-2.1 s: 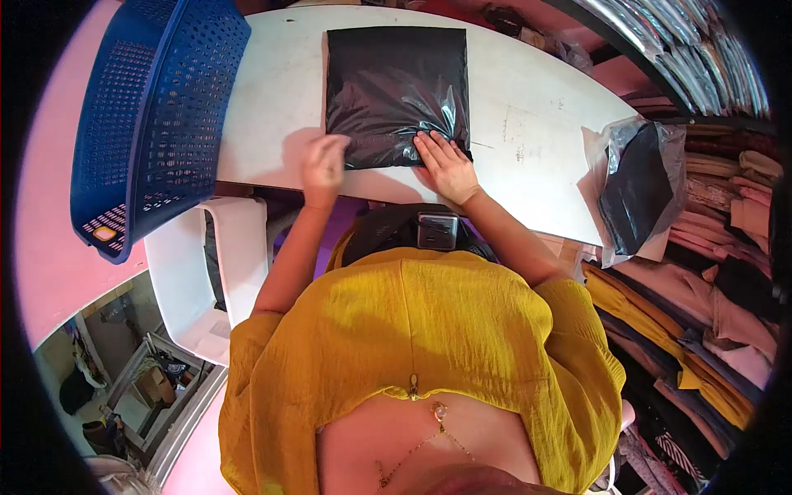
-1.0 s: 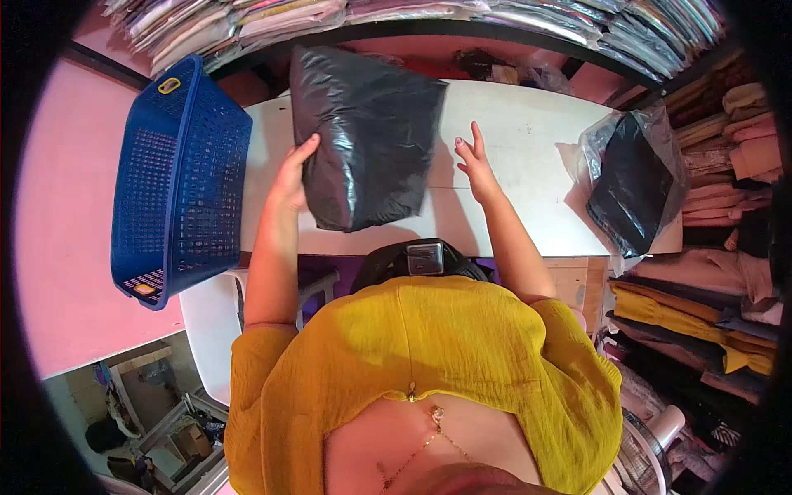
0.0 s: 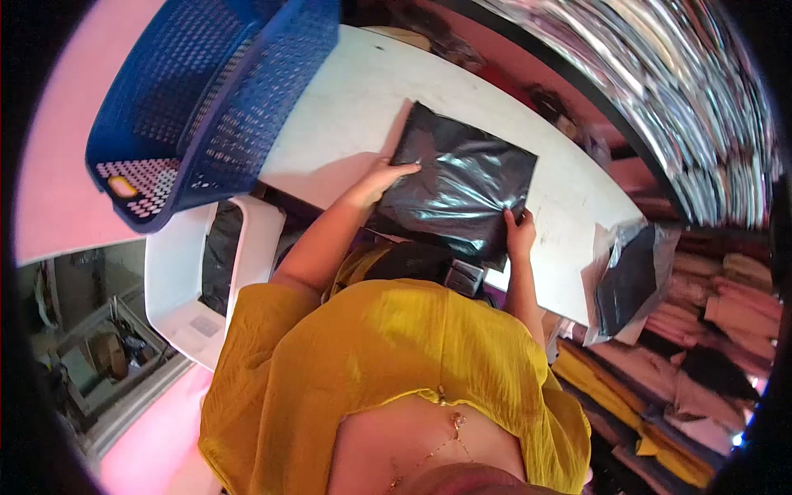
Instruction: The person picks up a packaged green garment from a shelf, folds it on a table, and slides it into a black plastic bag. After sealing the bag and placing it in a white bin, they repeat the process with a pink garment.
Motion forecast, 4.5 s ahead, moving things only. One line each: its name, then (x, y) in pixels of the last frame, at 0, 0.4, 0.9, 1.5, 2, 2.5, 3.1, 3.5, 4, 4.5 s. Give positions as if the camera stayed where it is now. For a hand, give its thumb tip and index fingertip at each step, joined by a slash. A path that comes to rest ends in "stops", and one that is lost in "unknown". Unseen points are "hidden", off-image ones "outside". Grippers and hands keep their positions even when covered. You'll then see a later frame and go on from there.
filled black plastic mailer bag: (455, 186) (430, 196) (351, 272) (160, 316) (194, 289) (214, 281) (214, 283) (233, 276) (223, 272) (220, 275)
left hand: (419, 167)/(415, 167) (398, 190)/(396, 179) (324, 288)/(321, 277) (176, 330)/(177, 324) (200, 308)/(204, 309) (224, 308)/(218, 311) (220, 315)/(224, 318) (246, 304)/(259, 302) (236, 298)/(241, 291) (242, 305)/(249, 303)
right hand: (505, 210)/(522, 209) (491, 217)/(498, 211) (414, 248)/(418, 233) (179, 273)/(175, 257) (210, 254)/(208, 237) (239, 248)/(232, 232) (246, 245)/(243, 232) (276, 215)/(291, 210) (266, 215)/(272, 218) (248, 226)/(261, 227)

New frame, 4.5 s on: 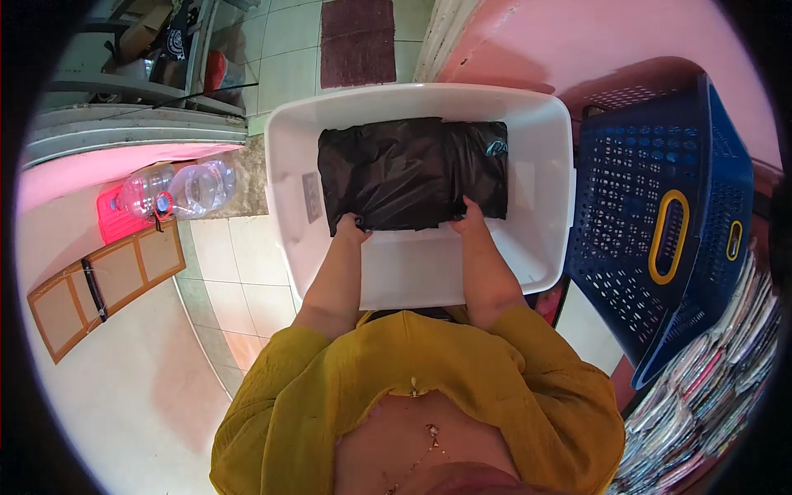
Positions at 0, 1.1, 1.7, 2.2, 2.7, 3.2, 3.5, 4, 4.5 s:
filled black plastic mailer bag: (386, 174) (425, 194) stops
pink garment in clear wrap: hidden hidden hidden hidden hidden outside (563, 416) (559, 402) (548, 386)
left hand: (354, 212)/(357, 214) (351, 226)/(344, 222) (563, 326)/(566, 329) (558, 332)/(584, 300) (557, 331)/(583, 298) (555, 330)/(582, 300) (557, 323)/(582, 295) (557, 323)/(583, 296) (581, 374)/(593, 361)
right hand: (464, 192)/(461, 198) (531, 344)/(541, 332) (566, 431)/(573, 428) (631, 478)/(635, 474) outside outside (535, 427)/(545, 422) (544, 420)/(550, 421) (562, 411)/(561, 412)

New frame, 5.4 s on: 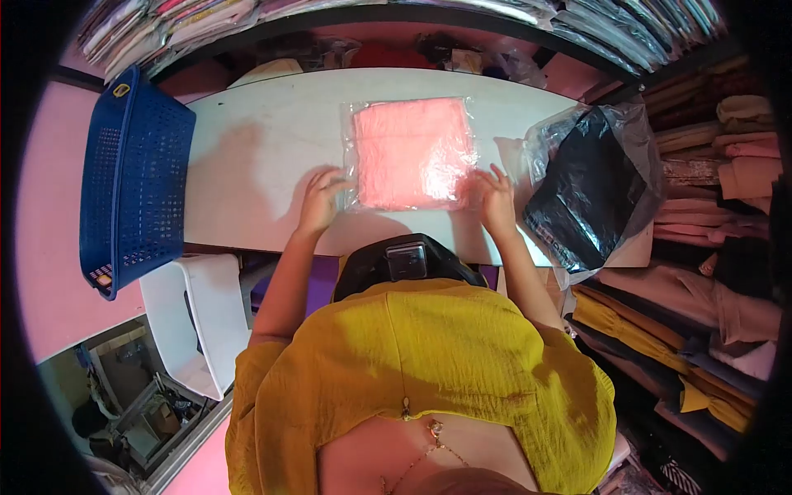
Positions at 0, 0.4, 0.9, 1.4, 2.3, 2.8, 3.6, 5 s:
pink garment in clear wrap: (411, 153) (408, 153) (402, 156) (400, 159) (402, 166) (404, 162) (395, 179) (398, 174)
left hand: (334, 195)/(350, 185) (362, 194)/(358, 160) (355, 217)/(348, 201) (344, 196)/(347, 195) (374, 210)/(384, 182) (358, 204)/(370, 177) (379, 145)/(361, 112) (366, 155)/(353, 130)
right hand: (486, 192)/(473, 178) (443, 190)/(459, 155) (467, 205)/(470, 192) (462, 205)/(459, 201) (440, 214)/(440, 182) (447, 211)/(447, 177) (440, 152)/(460, 125) (410, 174)/(421, 143)

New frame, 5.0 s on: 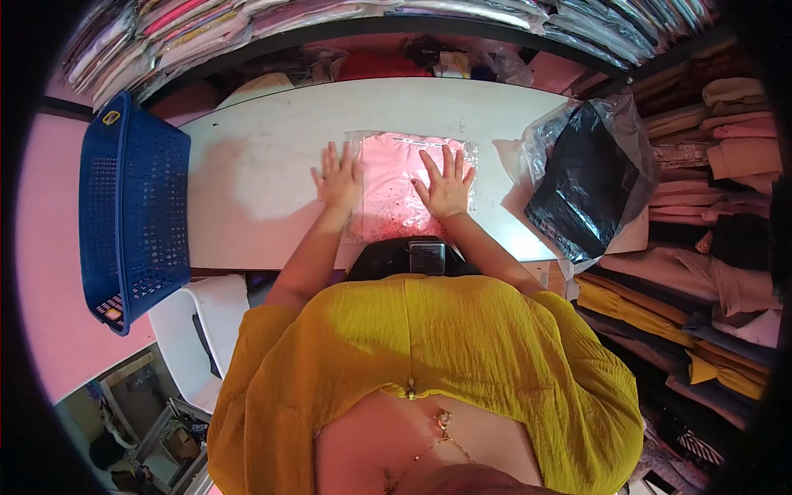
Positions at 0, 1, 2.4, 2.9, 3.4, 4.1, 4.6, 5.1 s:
pink garment in clear wrap: (408, 186) (412, 187) (468, 212) stops
black plastic mailer bag with adhesive flap: hidden hidden (579, 174) (400, 151) (352, 175) (336, 184) (293, 176) (293, 174)
left hand: (371, 167)/(355, 143) (399, 217)/(390, 179) (324, 214)/(321, 199) (277, 195)/(279, 185) (285, 181)/(273, 154) (263, 187)/(268, 178) (267, 213)/(259, 193) (237, 153)/(224, 139)
right hand: (417, 183)/(425, 152) (415, 182)/(423, 153) (554, 147)/(556, 139) (370, 218)/(349, 204) (359, 241)/(337, 232) (356, 244)/(343, 230) (339, 226)/(333, 200) unknown

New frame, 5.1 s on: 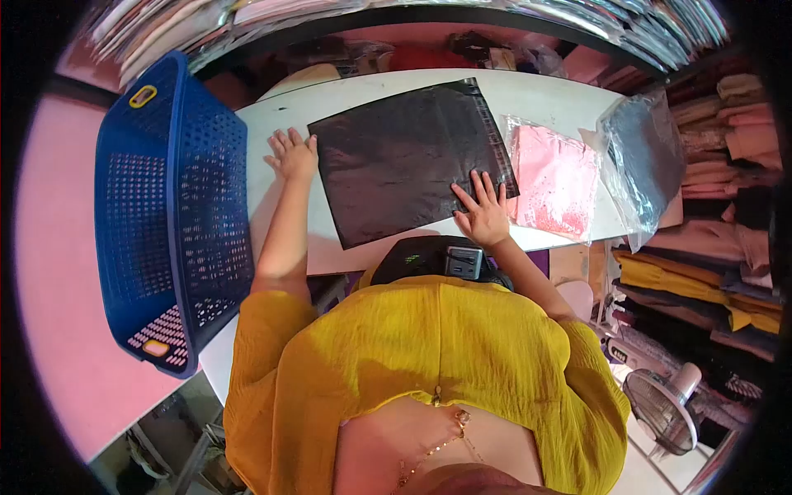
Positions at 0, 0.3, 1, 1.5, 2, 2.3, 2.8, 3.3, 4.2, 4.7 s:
pink garment in clear wrap: (553, 181) (553, 181) (547, 181) (543, 175) (522, 143) (525, 143) (529, 151) (531, 143) (556, 161) (535, 165)
black plastic mailer bag with adhesive flap: (414, 158) (413, 156) (392, 156) (397, 151) (389, 153) (389, 153) (389, 153) (389, 153) (387, 171) (388, 169)
left hand: (319, 140)/(298, 124) (398, 201)/(400, 174) (360, 202)/(360, 188) (384, 223)/(380, 203) (422, 216)/(419, 211) (498, 155)/(485, 142) (504, 167)/(471, 161) (539, 169)/(530, 169) (423, 213)/(416, 188) (415, 212)/(407, 189)

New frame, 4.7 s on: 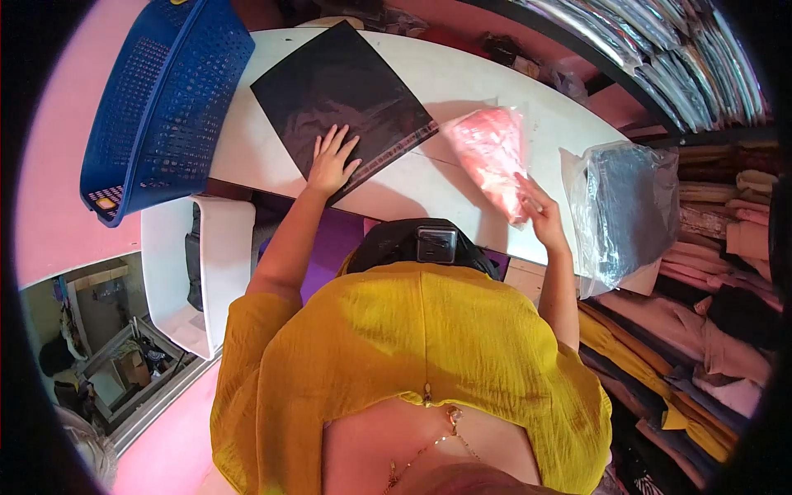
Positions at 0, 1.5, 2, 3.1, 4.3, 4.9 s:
pink garment in clear wrap: (491, 156) (389, 152) (377, 131) (354, 148) (336, 124) hidden
black plastic mailer bag with adhesive flap: (344, 111) (325, 94) (329, 79) (316, 93) (333, 43) (344, 92)
left hand: (358, 161)/(358, 137) (305, 158)/(327, 124) (301, 136)/(329, 107) (335, 128)/(357, 116) (322, 128)/(316, 95) (306, 147)/(310, 146)
right hand: (524, 199)/(522, 174) (441, 173)/(421, 154) (419, 156)/(407, 136) (370, 159)/(364, 135) (346, 104)/(345, 93) (349, 114)/(355, 94)

